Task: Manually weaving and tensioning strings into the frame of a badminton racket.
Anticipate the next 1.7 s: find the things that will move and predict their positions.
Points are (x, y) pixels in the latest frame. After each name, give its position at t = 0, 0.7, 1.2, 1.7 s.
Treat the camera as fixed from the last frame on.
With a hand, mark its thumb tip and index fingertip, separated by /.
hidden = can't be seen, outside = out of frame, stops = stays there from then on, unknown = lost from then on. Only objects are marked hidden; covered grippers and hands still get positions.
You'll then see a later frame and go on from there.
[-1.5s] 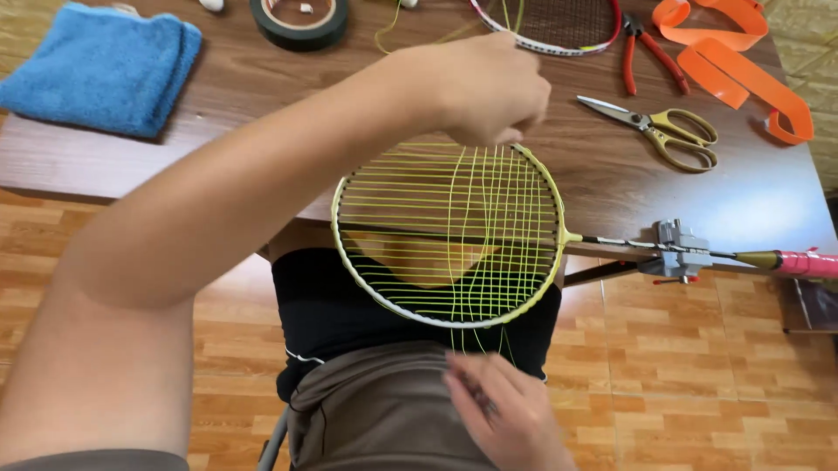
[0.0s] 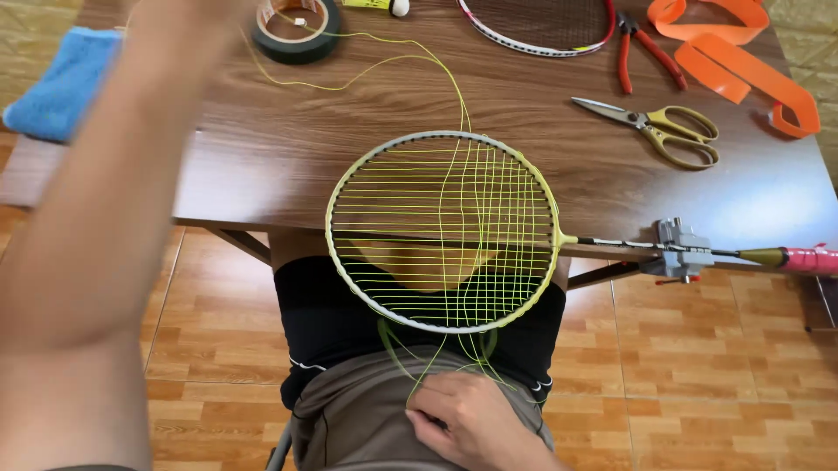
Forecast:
left hand: (407, 68)/(414, 48) (448, 112)/(444, 109) (416, 32)/(406, 41) (391, 30)/(399, 29)
right hand: (413, 417)/(419, 411) (502, 412)/(507, 408) (563, 436)/(561, 434) (592, 397)/(591, 386)

